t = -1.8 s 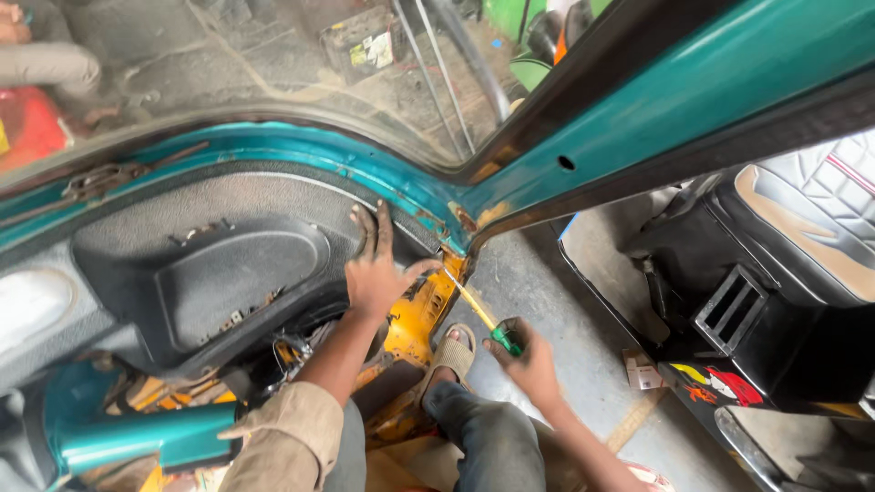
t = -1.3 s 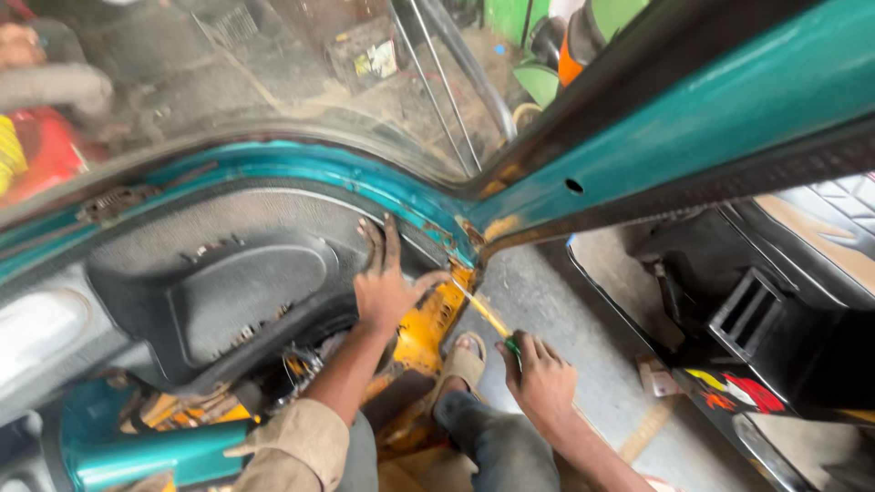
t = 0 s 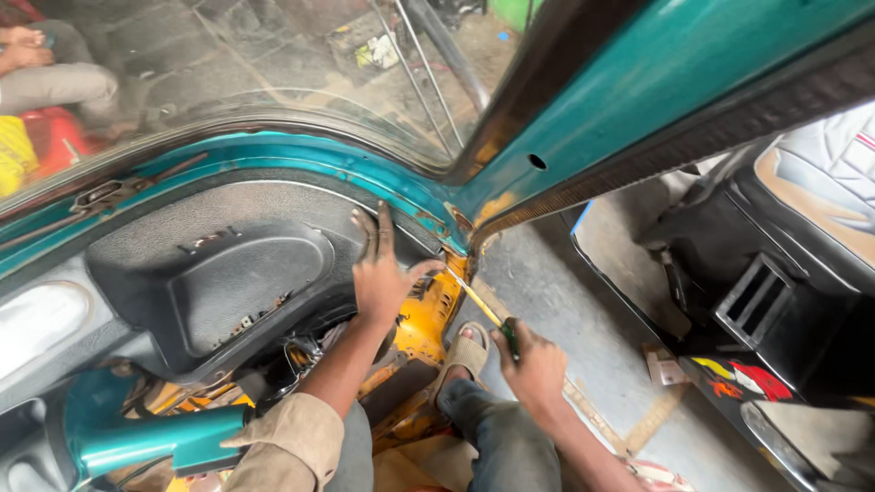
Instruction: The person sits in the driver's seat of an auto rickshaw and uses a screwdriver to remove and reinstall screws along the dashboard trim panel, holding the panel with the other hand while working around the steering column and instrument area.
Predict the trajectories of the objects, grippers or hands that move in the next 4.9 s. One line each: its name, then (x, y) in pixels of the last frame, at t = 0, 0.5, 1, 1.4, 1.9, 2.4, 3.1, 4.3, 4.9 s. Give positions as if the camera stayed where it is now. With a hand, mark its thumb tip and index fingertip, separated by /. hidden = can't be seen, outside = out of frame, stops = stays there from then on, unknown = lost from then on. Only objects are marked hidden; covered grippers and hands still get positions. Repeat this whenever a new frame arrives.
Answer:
screwdriver with green handle and yellow shaft: (487, 312) (481, 319) (474, 321) (481, 325) (484, 317) (491, 308) (488, 321) (489, 334) (488, 329)
left hand: (445, 265)/(376, 202) (432, 259)/(389, 213) (432, 266)/(407, 219) (429, 266)/(395, 226) (422, 307)/(422, 295) (412, 261)/(431, 271) (425, 262)/(454, 276) (433, 273)/(461, 289) (437, 285)/(466, 301)
right hand: (493, 337)/(504, 330) (494, 328)/(500, 333) (480, 341)/(487, 342) (485, 345)/(497, 348) (483, 344)/(503, 338) (492, 332)/(512, 325) (487, 347)/(504, 347) (486, 358)/(505, 359) (496, 352)/(503, 352)

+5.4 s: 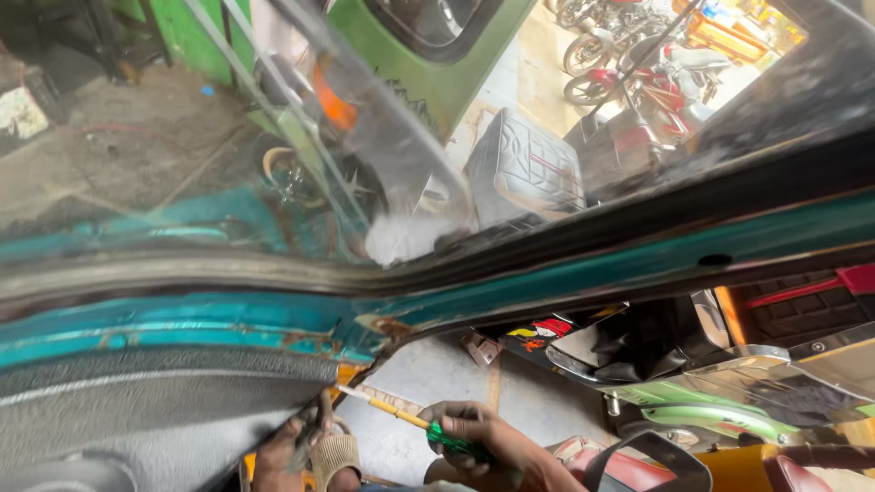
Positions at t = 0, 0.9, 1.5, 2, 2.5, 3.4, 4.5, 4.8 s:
left hand: (302, 405)/(343, 401) (290, 420)/(326, 381) (288, 409)/(334, 395) (273, 418)/(324, 400) (311, 404)/(325, 399) (303, 403)/(321, 414) (300, 402)/(324, 413) (298, 403)/(326, 403)
right hand: (439, 424)/(426, 434) (439, 429)/(424, 443) (434, 422)/(419, 423) (425, 430)/(424, 421) (436, 430)/(435, 415) (443, 414)/(425, 414) (445, 408)/(435, 425) (447, 407)/(435, 430)

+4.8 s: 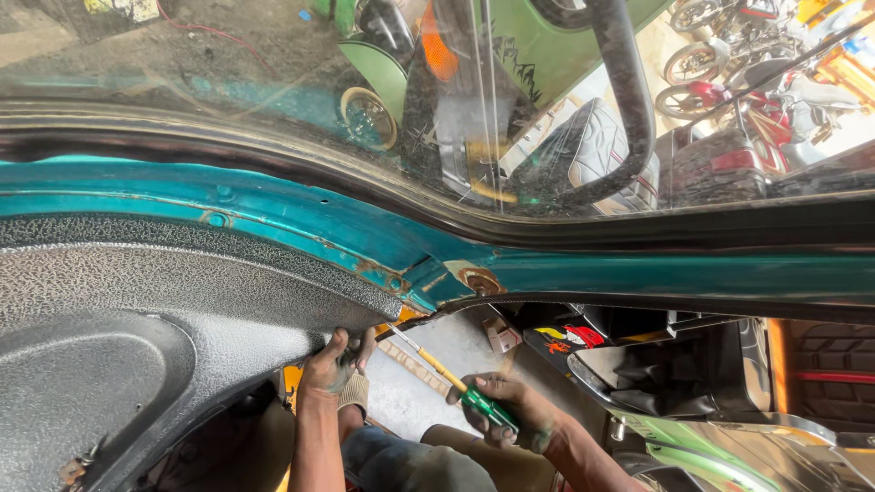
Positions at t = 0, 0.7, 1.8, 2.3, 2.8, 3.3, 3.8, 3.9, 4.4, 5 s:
left hand: (337, 334)/(360, 342) (342, 333)/(362, 342) (341, 328)/(358, 337) (343, 331)/(362, 335) (344, 330)/(364, 331) (343, 330)/(365, 332) (342, 330)/(363, 331) (344, 329)/(364, 332) (356, 336)/(366, 346) (355, 328)/(367, 347)
right hand: (477, 382)/(459, 400) (471, 390)/(472, 368) (461, 397)/(461, 380) (469, 398)/(470, 382) (467, 401)/(467, 381) (467, 400)/(469, 383) (467, 402)/(470, 384) (467, 403)/(471, 385) (484, 385)/(464, 393) (482, 389)/(473, 382)

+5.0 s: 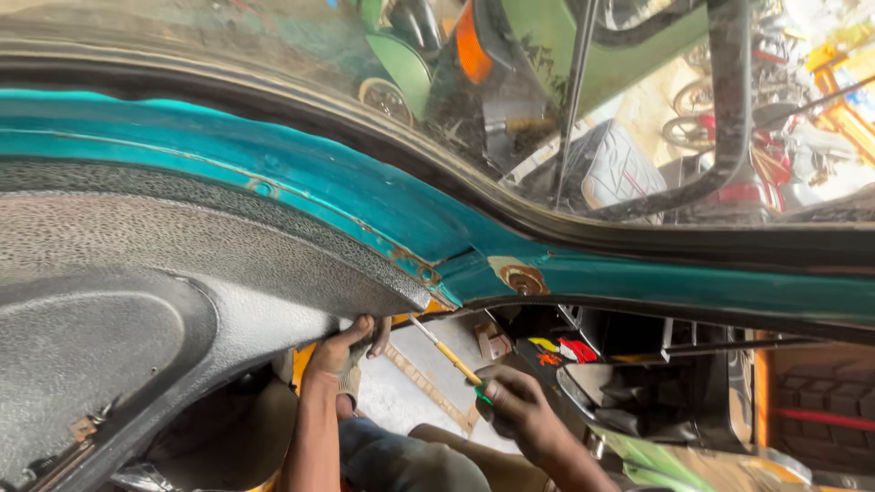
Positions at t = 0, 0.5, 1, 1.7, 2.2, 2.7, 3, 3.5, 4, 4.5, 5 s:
screwdriver with green handle and yellow shaft: (465, 370) (466, 369) (470, 366) (466, 374) (468, 368) (468, 369) (474, 372) (472, 372) (473, 374) (462, 377) (444, 345)
right hand: (487, 392)/(477, 385) (479, 395)/(481, 385) (477, 394)/(490, 381) (472, 402)/(483, 379) (480, 394)/(489, 374) (485, 402)/(492, 381) (477, 397)/(500, 384) (477, 403)/(498, 388) (479, 405)/(499, 392) (477, 403)/(482, 387) (430, 359)/(429, 320)

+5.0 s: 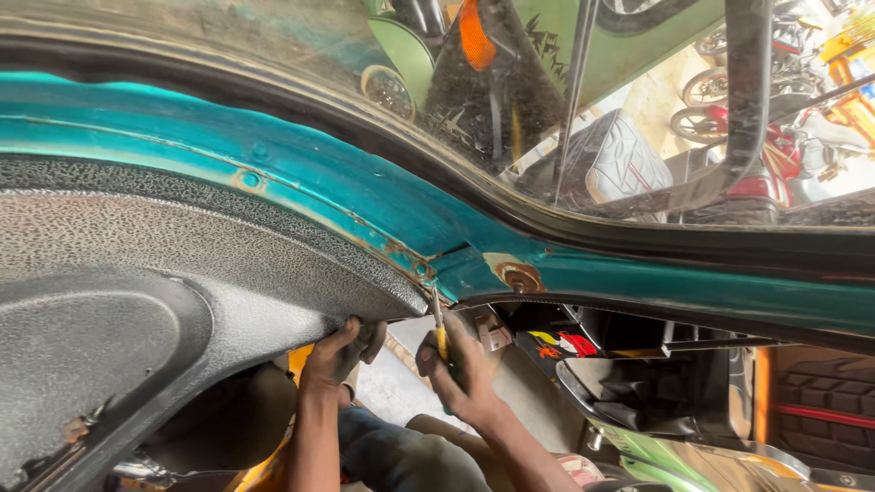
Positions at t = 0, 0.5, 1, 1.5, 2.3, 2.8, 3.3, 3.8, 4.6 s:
screwdriver with green handle and yellow shaft: (442, 342) (429, 330) (432, 325) (431, 331) (459, 355) (453, 371) stops
left hand: (349, 322)/(373, 324) (348, 318)/(373, 317) (354, 312)/(385, 317) (361, 309)/(383, 312) (358, 307)/(366, 327) (363, 298)/(382, 307) (354, 292)/(388, 300) (350, 294)/(385, 300) (336, 295)/(374, 290)
right hand: (428, 356)/(426, 316) (406, 337)/(403, 335) (408, 326)/(406, 323) (404, 321)/(402, 327) (428, 337)/(431, 335) (465, 413)/(469, 379) (473, 400)/(476, 367) (473, 404)/(477, 372) (463, 401)/(482, 384)

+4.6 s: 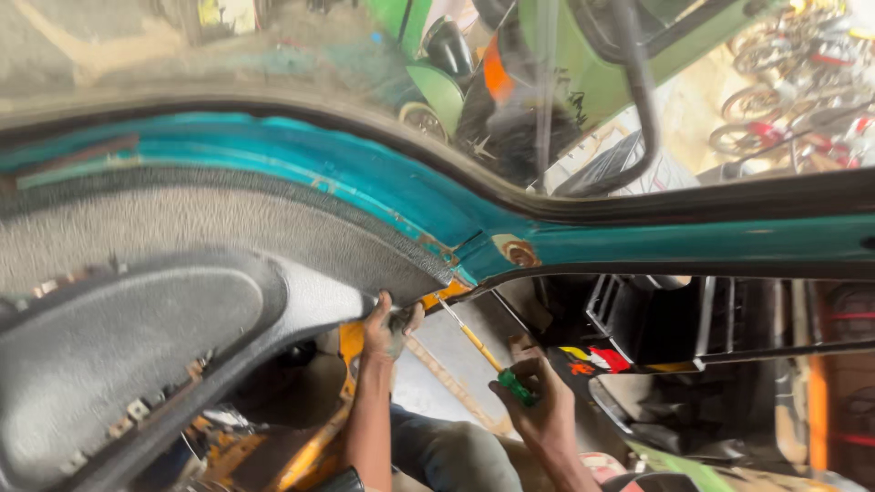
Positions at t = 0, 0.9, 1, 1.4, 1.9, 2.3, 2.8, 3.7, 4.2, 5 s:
screwdriver with green handle and yellow shaft: (488, 355) (465, 350) (469, 348) (467, 350) (461, 360) (474, 364) (471, 352) (470, 350) (474, 354) (487, 354)
left hand: (380, 292)/(412, 291) (346, 294)/(389, 286) (345, 292)/(389, 287) (345, 297)/(388, 295) (345, 297)/(393, 301) (346, 297)/(392, 290) (349, 296)/(395, 293) (350, 298)/(394, 296) (354, 305)/(400, 301) (396, 309)/(403, 316)
right hand: (494, 384)/(510, 370) (481, 370)/(485, 369) (480, 374)/(492, 364) (479, 379)/(489, 371) (477, 372)/(475, 379) (485, 371)/(482, 381) (486, 375)/(489, 372) (480, 380)/(491, 371) (485, 382)/(497, 374) (494, 377)/(505, 369)

